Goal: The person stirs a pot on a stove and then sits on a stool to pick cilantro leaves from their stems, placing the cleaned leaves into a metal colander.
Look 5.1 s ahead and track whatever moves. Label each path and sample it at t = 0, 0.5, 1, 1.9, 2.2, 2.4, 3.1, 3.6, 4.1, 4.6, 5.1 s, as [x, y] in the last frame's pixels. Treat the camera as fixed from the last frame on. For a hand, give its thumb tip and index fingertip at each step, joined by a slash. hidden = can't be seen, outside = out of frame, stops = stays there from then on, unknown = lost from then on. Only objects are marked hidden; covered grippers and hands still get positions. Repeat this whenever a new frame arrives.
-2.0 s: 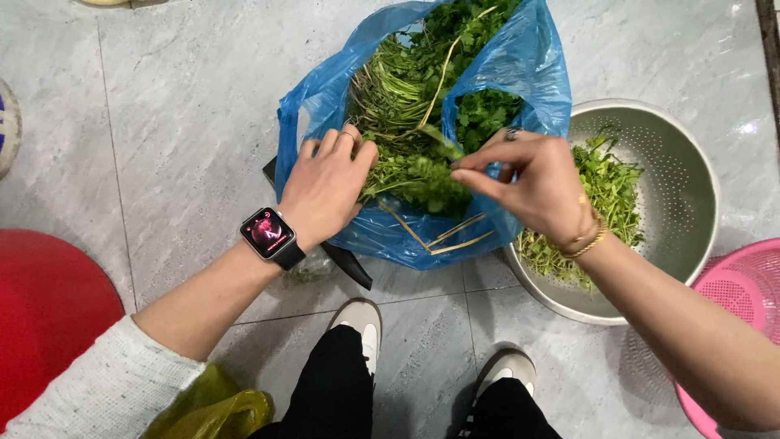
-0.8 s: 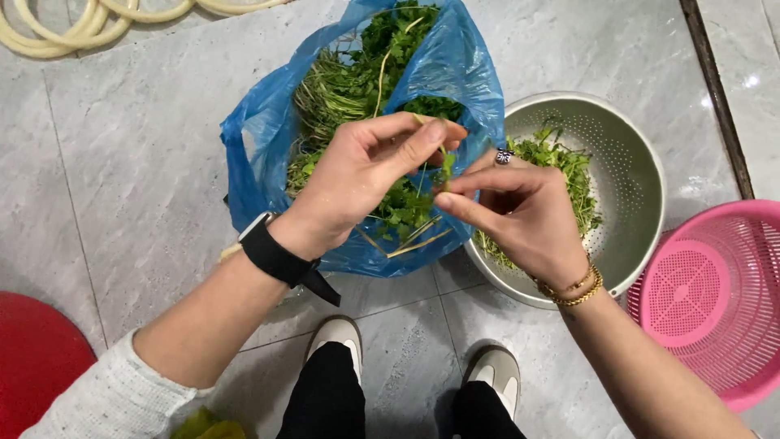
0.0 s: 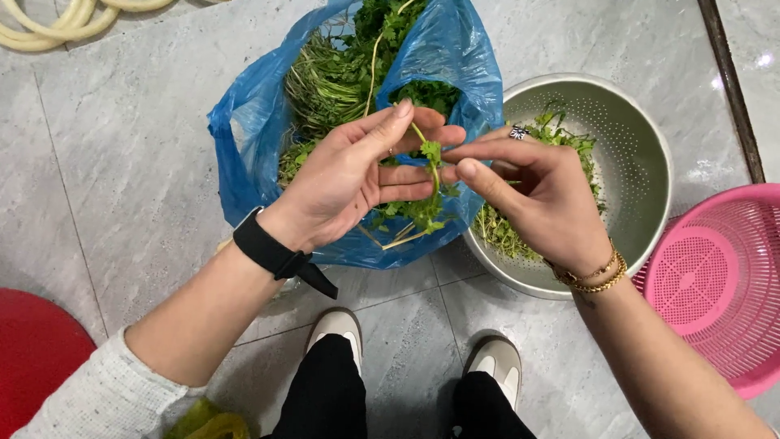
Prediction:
cilantro sprig: [434, 171] [435, 176] [418, 179] [462, 195] [500, 164] [520, 153] [491, 187] [498, 193] [502, 202] [479, 201] [481, 189]
left hand: [406, 114]/[442, 125] [420, 130]/[451, 145] [407, 124]/[437, 139] [460, 143]/[481, 121] [344, 60]/[370, 56] [349, 64]/[370, 87] [491, 198]/[485, 186] [499, 201]/[495, 200] [499, 212]/[499, 210] [502, 191]/[505, 194] [488, 126]/[505, 132]
right hand: [459, 172]/[446, 157] [469, 172]/[465, 178] [533, 167]/[527, 171] [471, 193]/[467, 191] [553, 144]/[535, 154] [571, 138]/[552, 146] [510, 173]/[500, 179] [525, 185]/[516, 183] [526, 200]/[523, 198] [542, 210]/[547, 200] [589, 229]/[598, 206]

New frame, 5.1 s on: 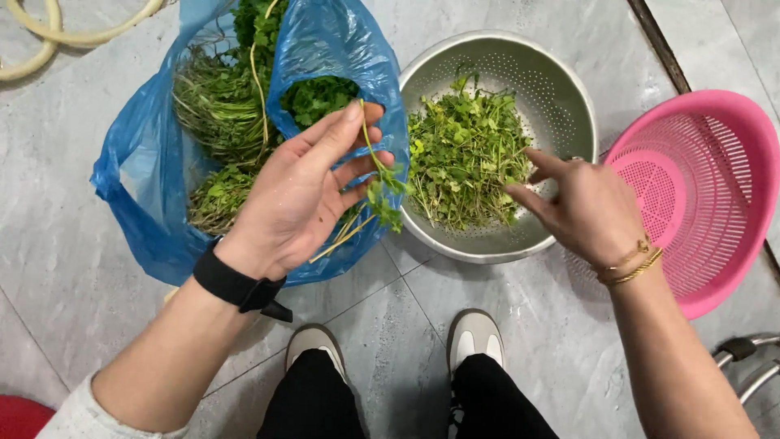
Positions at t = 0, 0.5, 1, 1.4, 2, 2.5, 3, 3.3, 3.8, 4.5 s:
pink plastic basket: [682, 201] [682, 201] [682, 201] [682, 200] [577, 240] [588, 243] stops
cilantro sprig: [383, 177] [444, 156] [450, 95] [457, 111] hidden hidden [490, 226] stops
left hand: [356, 115]/[382, 115] [413, 117]/[435, 119] [409, 76]/[419, 68] [451, 94]/[466, 90] [556, 253]/[549, 257] [412, 152]/[425, 141] [278, 262]/[267, 254] [264, 231]/[267, 226] [276, 227]/[275, 224] [274, 200]/[286, 195]
right hand: [514, 186]/[520, 160] [584, 244]/[596, 278] [502, 209]/[508, 198] [573, 225]/[616, 192] [507, 324]/[520, 290] [545, 218]/[548, 200] [352, 236]/[354, 223] [369, 246]/[361, 228] [350, 248]/[338, 233] [334, 235]/[324, 221]

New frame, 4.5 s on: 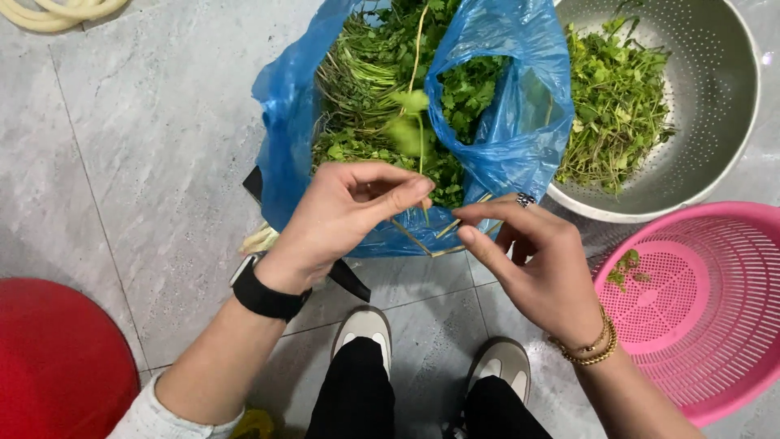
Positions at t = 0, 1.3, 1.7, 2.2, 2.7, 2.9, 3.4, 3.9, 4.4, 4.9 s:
small bunch of cilantro: [414, 132] [488, 181] [486, 217] [244, 168] [232, 178] [243, 169] [252, 166] [216, 133] [182, 137] hidden
cilantro sprig: hidden hidden hidden hidden hidden hidden hidden hidden [428, 199] [477, 191]
left hand: [429, 181]/[432, 178] [493, 244]/[493, 235] [487, 236]/[494, 230] [332, 155]/[336, 166] [337, 185]/[325, 191] [358, 185]/[345, 194] [372, 184]/[353, 192] [329, 140]/[316, 153] [303, 132]/[297, 148] [312, 189]/[290, 163]
right hand: [461, 233]/[456, 215] [503, 252]/[507, 241] [507, 251]/[509, 243] [637, 171]/[610, 154] [518, 233]/[509, 245] [496, 248]/[484, 254] [445, 265]/[437, 257] [359, 253]/[365, 202] [426, 247]/[417, 237] [571, 195]/[570, 178]

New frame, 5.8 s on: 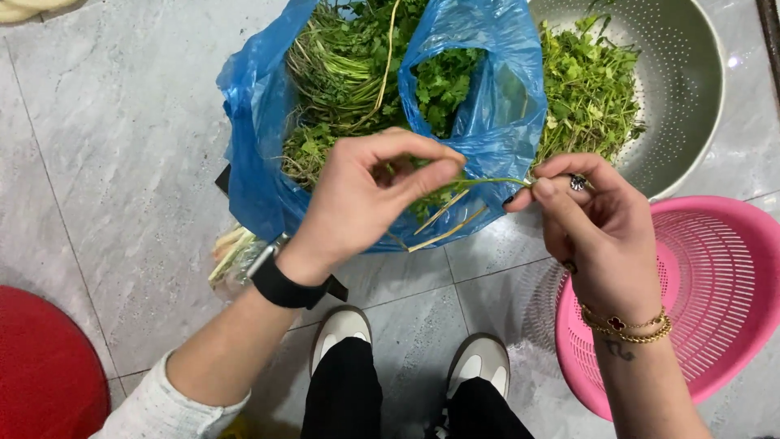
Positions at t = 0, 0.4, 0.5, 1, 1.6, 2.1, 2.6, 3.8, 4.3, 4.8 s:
small bunch of cilantro: hidden [417, 152] [420, 153] [408, 154] [394, 154] [394, 157] hidden [453, 271] [398, 215] [399, 168]
cilantro sprig: [469, 183] [453, 177] [456, 177] [462, 198] [450, 191] [447, 191] [460, 190] stops
left hand: [454, 176]/[461, 163] [414, 148]/[428, 141] [419, 155]/[430, 149] [442, 202]/[450, 190] [390, 149]/[402, 146] [388, 146]/[403, 149] [432, 182]/[447, 183] [474, 234]/[488, 253] [409, 183]/[424, 192] [404, 169]/[410, 188]
right hand: [541, 185]/[537, 178] [529, 183]/[528, 178] [528, 182]/[530, 177] [510, 196]/[524, 174] [518, 196]/[524, 181] [514, 197]/[522, 182] [503, 205]/[510, 188] [480, 231]/[479, 227] [594, 161]/[623, 125] [497, 203]/[503, 202]

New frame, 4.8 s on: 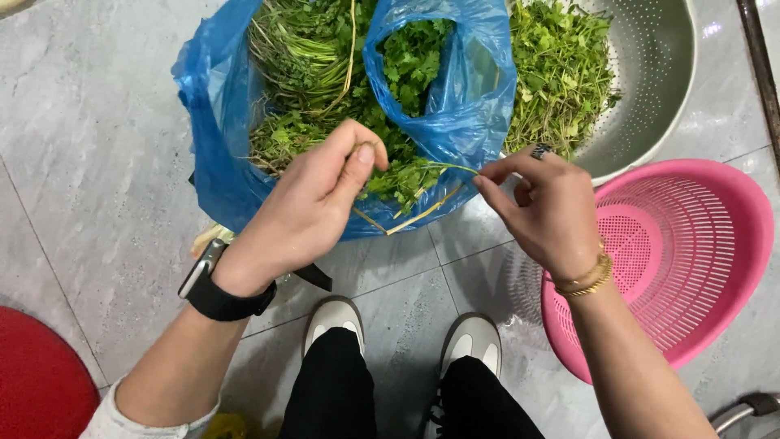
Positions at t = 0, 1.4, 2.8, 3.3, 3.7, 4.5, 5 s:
small bunch of cilantro: [368, 152] [319, 147] [302, 147] [382, 187] [391, 195] [358, 182] [342, 167]
cilantro sprig: hidden hidden [465, 188] [425, 198] [403, 204] hidden hidden
cilantro sprig: hidden hidden hidden hidden hidden [422, 187] [495, 146]
left hand: [372, 153]/[381, 173] [347, 108]/[368, 111] [319, 103]/[338, 102] [411, 174]/[423, 162] [408, 183]/[421, 177] [369, 169]/[384, 174] [344, 140]/[355, 152]
right hand: [475, 184]/[481, 182] [547, 134]/[566, 120] [496, 165]/[492, 164] [443, 203]/[444, 195] [413, 212]/[418, 190] [443, 179]/[445, 170] [508, 159]/[503, 159]

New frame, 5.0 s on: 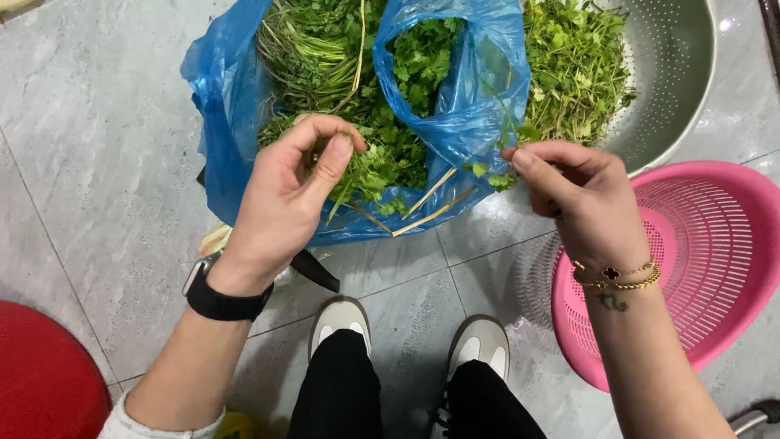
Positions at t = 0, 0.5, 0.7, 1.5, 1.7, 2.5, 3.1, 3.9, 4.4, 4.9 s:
small bunch of cilantro: [347, 168] [373, 179] [374, 194] [397, 202] [404, 208] [261, 131] [127, 109] outside outside [106, 263]
cilantro sprig: [503, 146] [454, 170] [412, 193] hidden hidden hidden hidden hidden hidden hidden
cilantro sprig: hidden hidden hidden hidden hidden hidden hidden [248, 204] [228, 208] [325, 93]
left hand: [349, 141]/[361, 152] [370, 131]/[382, 152] [377, 131]/[396, 160] [418, 182]/[414, 195] [428, 193]/[424, 206] [249, 77]/[269, 95] outside outside outside [103, 197]/[128, 204]
right hand: [517, 160]/[511, 160] [462, 199]/[459, 188] [427, 224]/[424, 204] [453, 188]/[445, 162] [443, 181]/[441, 170] [622, 84]/[626, 98] [507, 100]/[530, 87] [296, 198]/[293, 180] [283, 199]/[280, 189] [356, 168]/[354, 160]

